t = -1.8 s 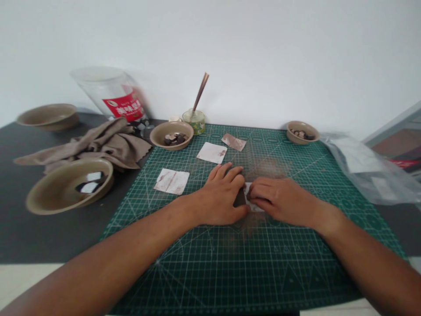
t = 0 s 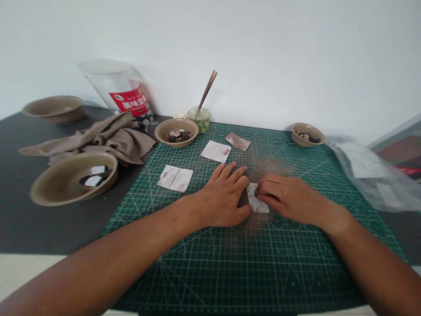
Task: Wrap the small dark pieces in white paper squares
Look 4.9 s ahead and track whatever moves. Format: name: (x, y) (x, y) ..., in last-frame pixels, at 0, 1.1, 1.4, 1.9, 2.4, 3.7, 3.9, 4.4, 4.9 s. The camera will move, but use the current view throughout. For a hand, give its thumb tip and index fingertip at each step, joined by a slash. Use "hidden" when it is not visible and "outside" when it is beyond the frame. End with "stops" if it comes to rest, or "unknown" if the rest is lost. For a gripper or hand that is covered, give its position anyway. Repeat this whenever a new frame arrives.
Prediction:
small dark piece: (257, 191) (255, 196) (255, 197) (260, 188) (256, 200) (255, 189) (255, 203) (260, 193) (252, 199)

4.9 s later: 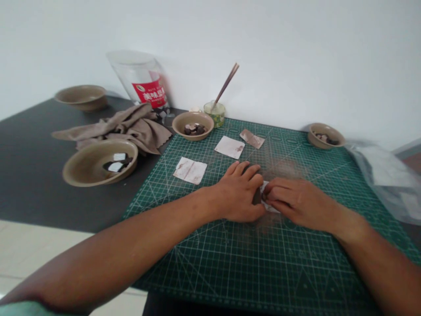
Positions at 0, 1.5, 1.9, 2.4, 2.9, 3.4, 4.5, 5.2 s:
small dark piece: (264, 196) (271, 183) (272, 184) (269, 199) (266, 188) (274, 188) (275, 198) (276, 193)
right hand: (273, 198)/(272, 202) (276, 190)/(279, 194) (275, 192)/(277, 196) (273, 200)/(272, 204) (274, 192)/(275, 196) (276, 195)/(277, 198) stops

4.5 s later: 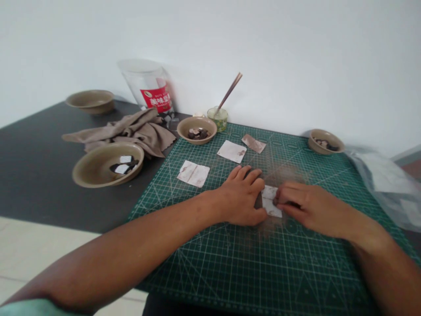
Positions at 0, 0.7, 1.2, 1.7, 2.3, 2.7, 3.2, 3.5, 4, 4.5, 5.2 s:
small dark piece: (276, 202) (277, 198) (264, 196) (273, 193) (269, 189) (274, 191) (265, 199) (271, 207) (267, 192) (277, 201) (276, 205)

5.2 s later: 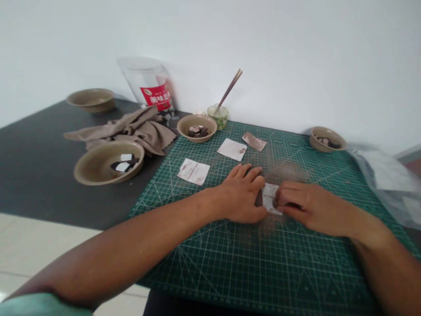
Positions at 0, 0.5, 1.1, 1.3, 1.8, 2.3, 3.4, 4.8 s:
small dark piece: (276, 203) (266, 188) (266, 201) (272, 187) (274, 202) (266, 190) (272, 188) (272, 187)
right hand: (276, 202)/(278, 207) (274, 194)/(274, 198) (272, 202)/(273, 205) (275, 195)/(276, 199) (276, 202)/(277, 207) (275, 198)/(273, 202) (275, 197)/(278, 201) (277, 195)/(278, 199)

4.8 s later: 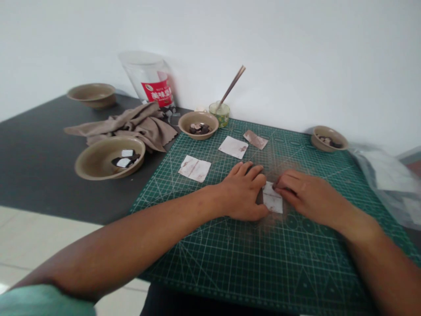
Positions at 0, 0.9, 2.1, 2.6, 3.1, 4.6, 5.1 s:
small dark piece: (275, 187) (270, 196) (279, 188) (273, 204) (272, 188) (271, 190) (280, 196)
right hand: (280, 195)/(281, 200) (278, 198)/(278, 203) (280, 195)/(284, 199) (278, 203)/(278, 208) (278, 195)/(279, 199) (279, 198)/(280, 202) (280, 200)/(284, 206)

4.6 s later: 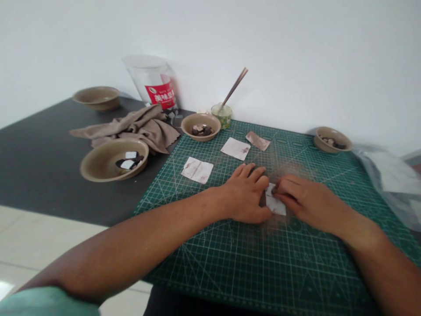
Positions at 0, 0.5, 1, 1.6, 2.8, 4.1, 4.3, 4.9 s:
small dark piece: (274, 191) (283, 197) (270, 200) (273, 201) (281, 189) (268, 203) (278, 190) (274, 187)

